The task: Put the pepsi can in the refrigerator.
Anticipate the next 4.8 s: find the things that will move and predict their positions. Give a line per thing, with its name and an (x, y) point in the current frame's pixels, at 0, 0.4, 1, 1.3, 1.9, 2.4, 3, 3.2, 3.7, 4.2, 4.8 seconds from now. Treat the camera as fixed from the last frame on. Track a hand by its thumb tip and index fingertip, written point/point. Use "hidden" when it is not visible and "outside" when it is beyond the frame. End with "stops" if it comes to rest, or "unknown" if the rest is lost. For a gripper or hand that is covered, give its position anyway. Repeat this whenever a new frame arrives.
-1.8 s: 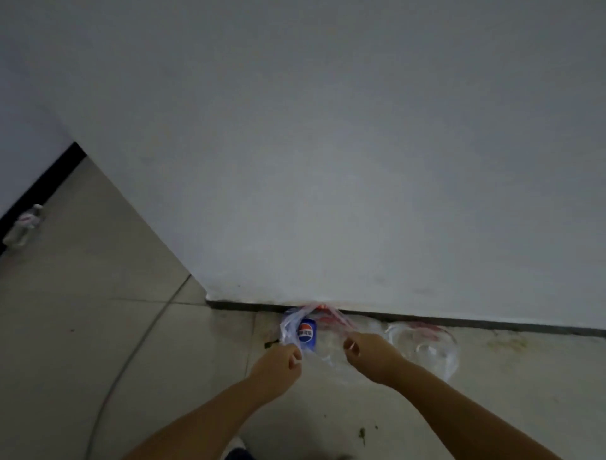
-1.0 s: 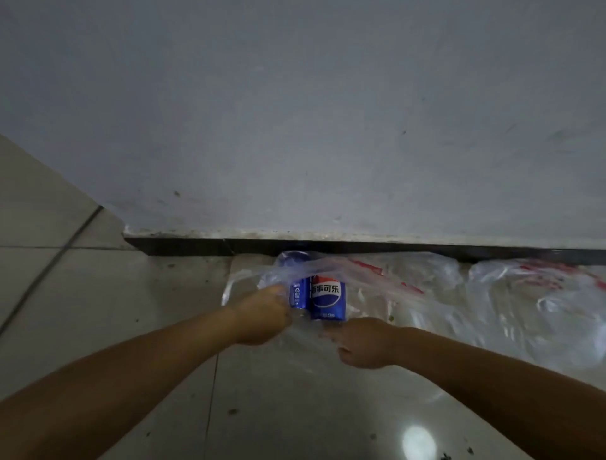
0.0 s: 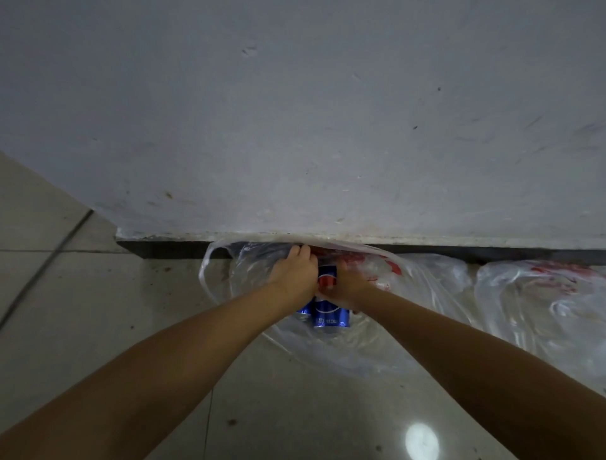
blue Pepsi can: (302, 305) (293, 315) (311, 383) (323, 406) (317, 345) hidden hidden hidden hidden hidden hidden
blue Pepsi can: (330, 299) (343, 311) (349, 327) (359, 333) (410, 352) hidden hidden hidden hidden hidden hidden
clear plastic bag with red print: (346, 305) (345, 310) (340, 343) (353, 348) (392, 318) (392, 318) (392, 318) hidden hidden hidden hidden
left hand: (306, 275)/(306, 257) (312, 291)/(308, 261) (329, 375)/(329, 344) (331, 418)/(332, 371) (342, 375)/(328, 308) unknown
right hand: (313, 289)/(338, 259) (333, 307)/(315, 257) (339, 331)/(332, 305) (349, 344)/(340, 301) (384, 380)/(383, 311) unknown

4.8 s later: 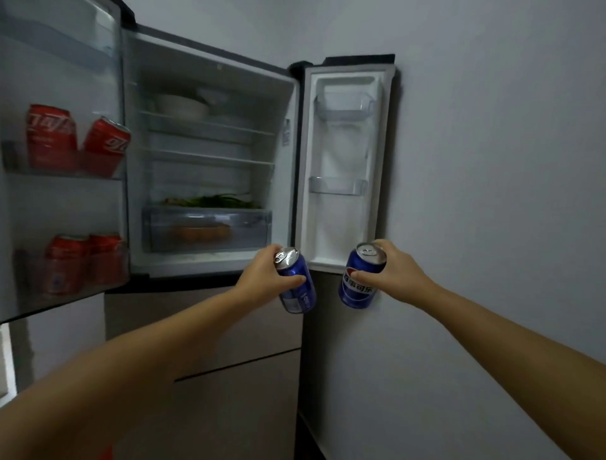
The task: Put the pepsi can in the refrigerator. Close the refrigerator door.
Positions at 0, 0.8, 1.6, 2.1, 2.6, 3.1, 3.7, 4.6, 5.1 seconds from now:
blue Pepsi can: (295, 282) (318, 154) (323, 172) (313, 171) stops
blue Pepsi can: (362, 276) (340, 158) (340, 170) (332, 171) stops
wide refrigerator door: (62, 156) (62, 156) (62, 156) (62, 156) (62, 156) (47, 140) (98, 172) (174, 177) (252, 173)
left hand: (302, 279)/(290, 252) (328, 148)/(319, 133) (330, 170)/(321, 153) (313, 172)/(301, 155) (203, 237)/(200, 222) (12, 232)/outside (86, 243)/(99, 215) (227, 218)/(229, 197) (259, 215)/(264, 192)
right hand: (351, 274)/(362, 246) (340, 150)/(354, 143) (339, 163)/(358, 145) (338, 167)/(352, 147) (234, 236)/(233, 225) (31, 277)/(28, 251) (161, 264)/(155, 255) (213, 244)/(222, 222) (266, 243)/(262, 237)

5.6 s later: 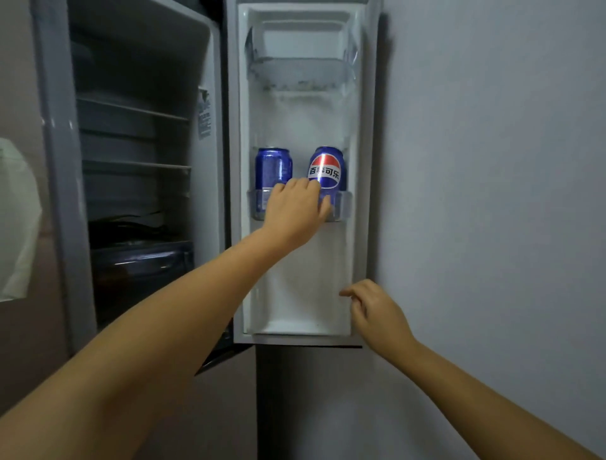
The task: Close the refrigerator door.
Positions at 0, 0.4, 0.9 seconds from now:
narrow refrigerator door: (303, 173) (292, 192) (181, 217)
left hand: (324, 190)/(313, 191) (241, 174)/(238, 201) (178, 272)/(192, 243)
right hand: (355, 298)/(341, 294) (340, 299)/(354, 259) (133, 350)/(168, 280)

